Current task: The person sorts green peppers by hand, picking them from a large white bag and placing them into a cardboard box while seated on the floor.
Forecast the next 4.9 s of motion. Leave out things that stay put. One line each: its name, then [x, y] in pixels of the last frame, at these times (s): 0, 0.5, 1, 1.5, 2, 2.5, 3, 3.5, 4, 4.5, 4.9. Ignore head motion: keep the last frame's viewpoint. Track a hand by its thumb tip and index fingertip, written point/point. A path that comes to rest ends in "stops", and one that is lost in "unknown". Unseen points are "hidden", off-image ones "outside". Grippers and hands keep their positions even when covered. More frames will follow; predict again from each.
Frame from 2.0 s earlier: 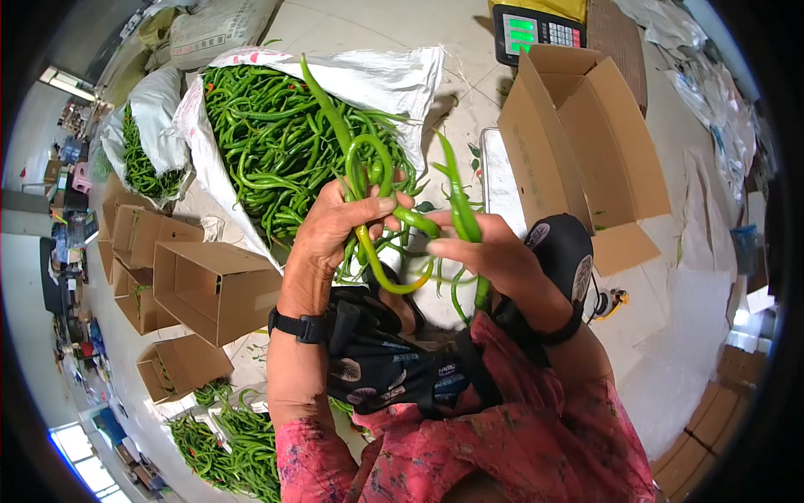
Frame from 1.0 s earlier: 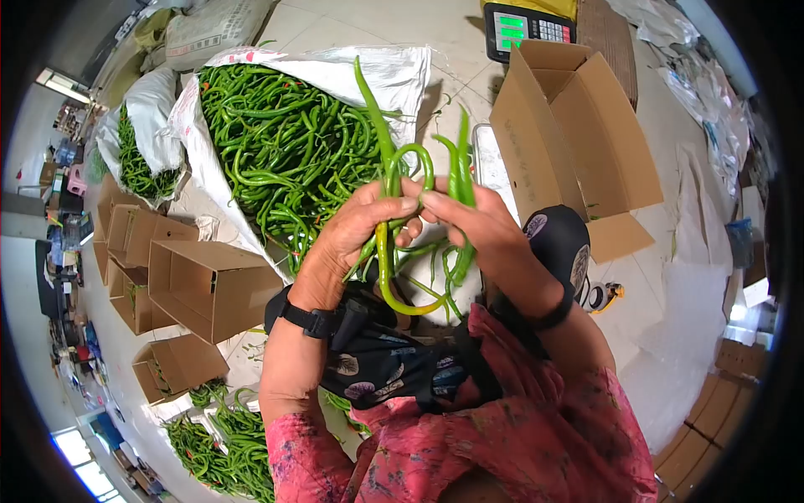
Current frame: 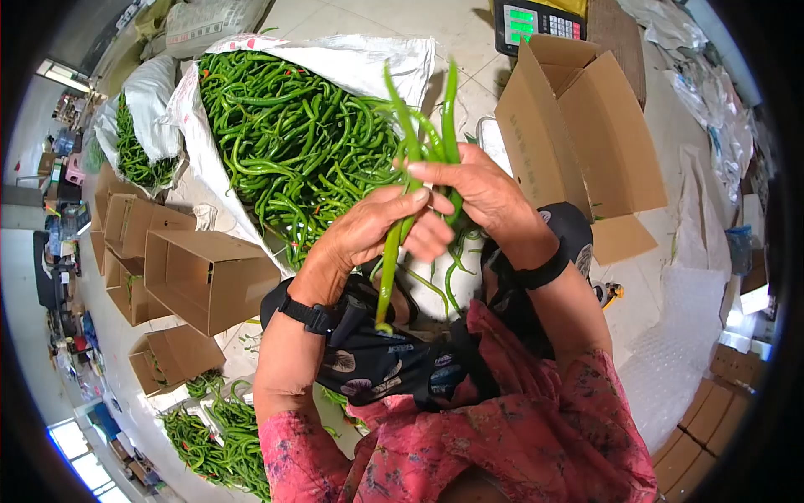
yellow-green curved pepper: [388, 270] [243, 201] hidden hidden hidden hidden hidden hidden hidden hidden hidden
bunch of green peppers: [446, 157] [514, 153] [637, 139] hidden hidden hidden hidden hidden hidden hidden hidden
long green pepper: hidden hidden hidden hidden [404, 219] [384, 195] [393, 207] [442, 139] [429, 137] [416, 139] [414, 143]
left hand: [420, 189]/[444, 209] [175, 183]/[194, 172] [193, 258]/[186, 246] [377, 234]/[381, 220] [388, 239]/[395, 238] [362, 221]/[382, 222] [375, 224]/[398, 235] [364, 233]/[362, 228] [302, 256]/[296, 230] [312, 246]/[298, 217] [311, 251]/[284, 232]
right hand: [415, 166]/[412, 169] [520, 118]/[501, 114] [650, 113]/[638, 112] [605, 128]/[615, 121] [443, 131]/[435, 135] [416, 157]/[408, 157] [396, 192]/[390, 195] [436, 115]/[426, 124] [423, 135]/[421, 142] [410, 145]/[412, 153] [409, 151]/[410, 156]

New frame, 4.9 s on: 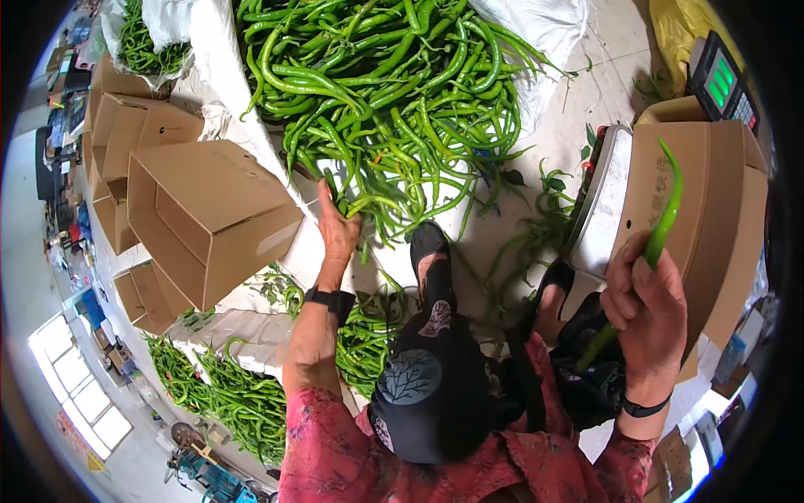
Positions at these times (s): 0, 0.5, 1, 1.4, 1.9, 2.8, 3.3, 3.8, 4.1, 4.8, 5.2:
long green pepper: [651, 251] [654, 281] [660, 284] [666, 300] [699, 312] [675, 370] [645, 417] [646, 402] [631, 396] [718, 374] [740, 386]
bunch of curly green peppers: [358, 204] [399, 226] [409, 223] [375, 215] [587, 446] [525, 383] [569, 462] [564, 432] [541, 454] [547, 466] [565, 415]
left hand: [355, 214]/[322, 180] [403, 230]/[379, 206] [416, 232]/[405, 211] [395, 229]/[386, 169] [655, 485]/[697, 208] [570, 372]/[587, 309] [595, 472]/[650, 383] [605, 435]/[640, 356] [591, 459]/[644, 359] [590, 471]/[616, 395] [613, 409]/[632, 329]
right hand: [643, 265]/[628, 255] [645, 291]/[630, 281] [648, 302]/[629, 291] [656, 306]/[638, 294] [695, 318]/[669, 293] [661, 376]/[651, 357] [613, 443]/[611, 408] [647, 389]/[641, 392] [602, 408]/[607, 394] [708, 386]/[699, 355] unknown

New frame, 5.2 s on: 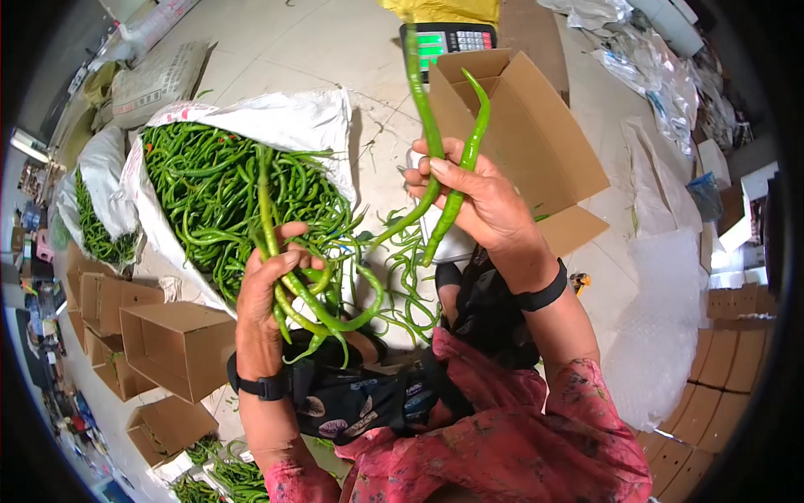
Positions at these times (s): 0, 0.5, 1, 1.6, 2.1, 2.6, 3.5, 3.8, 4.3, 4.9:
long green pepper: [466, 166] [483, 187] [561, 104] hidden hidden hidden hidden hidden hidden hidden
bunch of curly green peppers: [291, 277] [301, 275] [287, 277] [295, 288] [324, 286] [352, 271] [369, 274] [362, 271] [353, 270] [383, 265]
left hand: [294, 253]/[302, 227] [298, 247]/[301, 222] [282, 247]/[288, 221] [283, 245]/[288, 229] [295, 234]/[318, 233] [318, 273]/[309, 220] [318, 239]/[329, 234] [313, 239]/[322, 220] [320, 257]/[320, 220] [338, 273]/[330, 252]
right hand: [438, 160]/[417, 149] [479, 142]/[451, 135] [540, 118]/[548, 100] [363, 281]/[368, 279] [334, 285]/[330, 259] [387, 259]/[385, 251] [395, 265]/[397, 262] [402, 262]/[394, 261] [394, 264]/[394, 266] [419, 265]/[421, 263]

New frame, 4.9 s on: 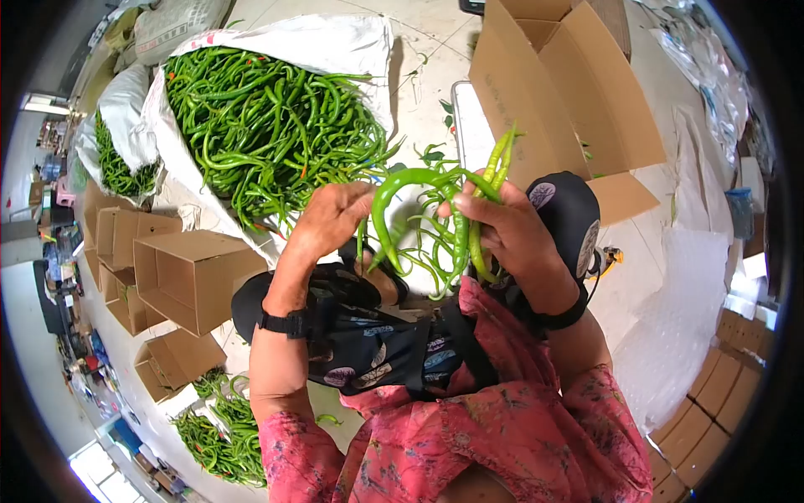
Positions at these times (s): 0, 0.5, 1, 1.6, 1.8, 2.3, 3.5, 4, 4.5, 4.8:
bunch of curly green peppers: [421, 195] [319, 174] [318, 160] [347, 153] [353, 156] [352, 163] [329, 141] [498, 96] hidden hidden
left hand: [367, 200]/[359, 177] [295, 162]/[315, 147] [301, 147]/[319, 137] [333, 155]/[344, 145] [339, 160]/[349, 147] [340, 179]/[348, 155] [340, 162]/[336, 140] [440, 202]/[432, 142] [245, 209]/[245, 199] [318, 281]/[319, 281]
right hand: [465, 199]/[467, 197] [471, 201]/[459, 211] [455, 224]/[437, 230] [509, 178]/[481, 187] [496, 173]/[468, 173] [436, 189]/[417, 175] [483, 157]/[445, 147] [566, 108]/[545, 88] [608, 71]/[605, 62] [541, 164]/[519, 141]

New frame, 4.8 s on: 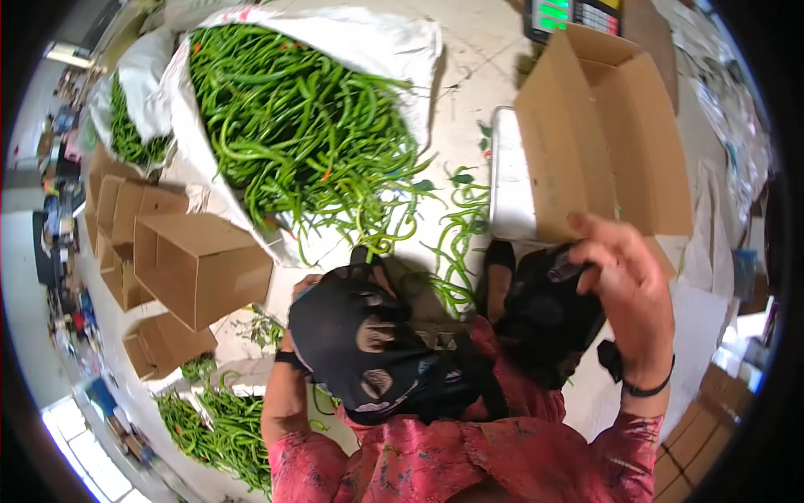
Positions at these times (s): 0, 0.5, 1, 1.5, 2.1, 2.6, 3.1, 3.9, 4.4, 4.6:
bunch of long green peppers: hidden hidden hidden hidden [360, 192] [272, 164] [268, 124] [295, 193] [317, 206] [306, 198]
thin yellow-tipped pepper: hidden hidden hidden hidden hidden [251, 163] [219, 158] [257, 205] [272, 208] [260, 212]
left hand: [326, 293]/[328, 292] [357, 231]/[343, 211] [368, 220]/[367, 195] [372, 195]/[343, 180] [373, 196]/[353, 190] [275, 173]/[270, 154] [287, 179]/[259, 111] [297, 198]/[294, 175] [315, 211]/[327, 176] [310, 207]/[316, 168]
right hand: [611, 267]/[590, 228] [452, 187]/[434, 179] [478, 152]/[467, 151] [464, 153]/[466, 164] [462, 163]/[457, 167] [468, 157]/[451, 159] [440, 181]/[430, 165] [500, 251]/[507, 213] [371, 269]/[370, 250] [343, 267]/[344, 231]

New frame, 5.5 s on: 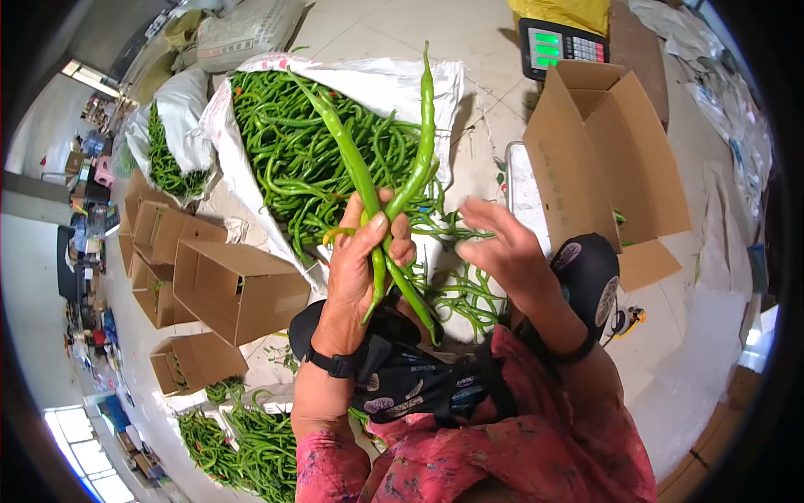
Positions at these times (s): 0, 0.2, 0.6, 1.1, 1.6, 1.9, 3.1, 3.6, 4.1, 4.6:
bunch of long green peppers: [377, 207] [404, 187] [415, 184] [480, 165] [483, 235] [436, 277] [551, 207] [532, 174] [522, 182] [519, 183]
thin yellow-tipped pepper: [342, 234] [364, 236] [384, 243] [367, 200] [380, 206] [362, 210] hidden hidden hidden hidden
left hand: [381, 215]/[385, 195] [404, 219]/[411, 200] [420, 220]/[425, 204] [352, 213]/[360, 174] [352, 225]/[379, 169] [369, 216]/[366, 159] [344, 237]/[348, 229] [383, 284]/[382, 272] [372, 294]/[369, 275] [382, 287]/[373, 285]
right hand: [460, 252]/[468, 203] [415, 203]/[409, 158] [414, 197]/[407, 193] [479, 159]/[467, 153] [474, 235]/[462, 222] [420, 295]/[407, 265] [545, 194]/[539, 193] [535, 161]/[528, 158] [521, 166]/[523, 166] [517, 165]/[522, 167]

